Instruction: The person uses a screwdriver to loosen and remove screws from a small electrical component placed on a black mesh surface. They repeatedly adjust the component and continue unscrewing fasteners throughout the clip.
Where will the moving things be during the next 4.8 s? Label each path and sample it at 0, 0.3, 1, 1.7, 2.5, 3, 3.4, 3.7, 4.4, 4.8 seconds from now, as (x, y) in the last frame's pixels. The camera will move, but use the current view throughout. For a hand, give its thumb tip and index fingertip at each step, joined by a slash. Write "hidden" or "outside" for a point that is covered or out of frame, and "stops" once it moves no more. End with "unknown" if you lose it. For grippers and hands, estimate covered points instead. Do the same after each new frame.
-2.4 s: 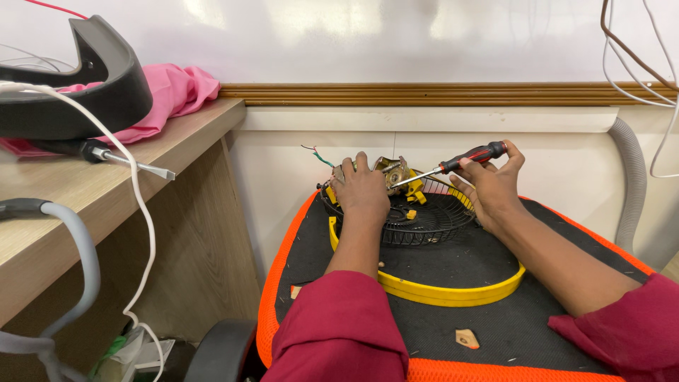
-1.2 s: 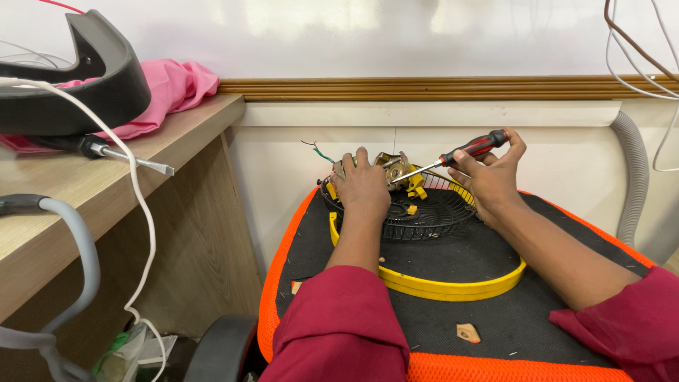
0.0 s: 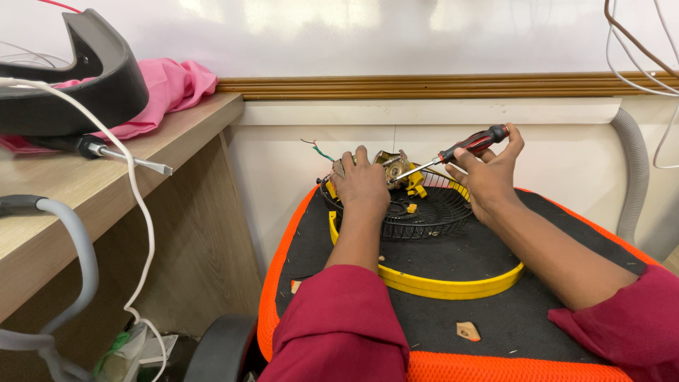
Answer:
right hand: (459, 153)/(505, 125) (459, 153)/(504, 129) (462, 155)/(502, 136) (460, 156)/(501, 135) (461, 152)/(502, 132) (462, 157)/(502, 133) (460, 159)/(499, 141) (463, 160)/(500, 143) (462, 159)/(496, 137) (462, 159)/(501, 135)

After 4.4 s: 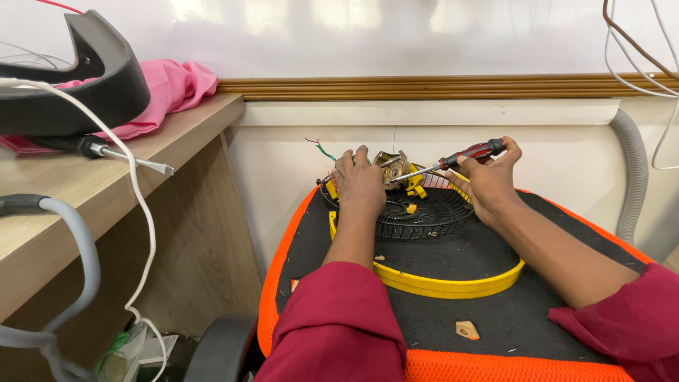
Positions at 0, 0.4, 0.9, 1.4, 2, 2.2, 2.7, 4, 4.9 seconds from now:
left hand: (373, 192)/(377, 179) (372, 197)/(380, 183) (371, 196)/(379, 181) (372, 196)/(378, 182) (372, 190)/(371, 152) (371, 190)/(372, 161) stops

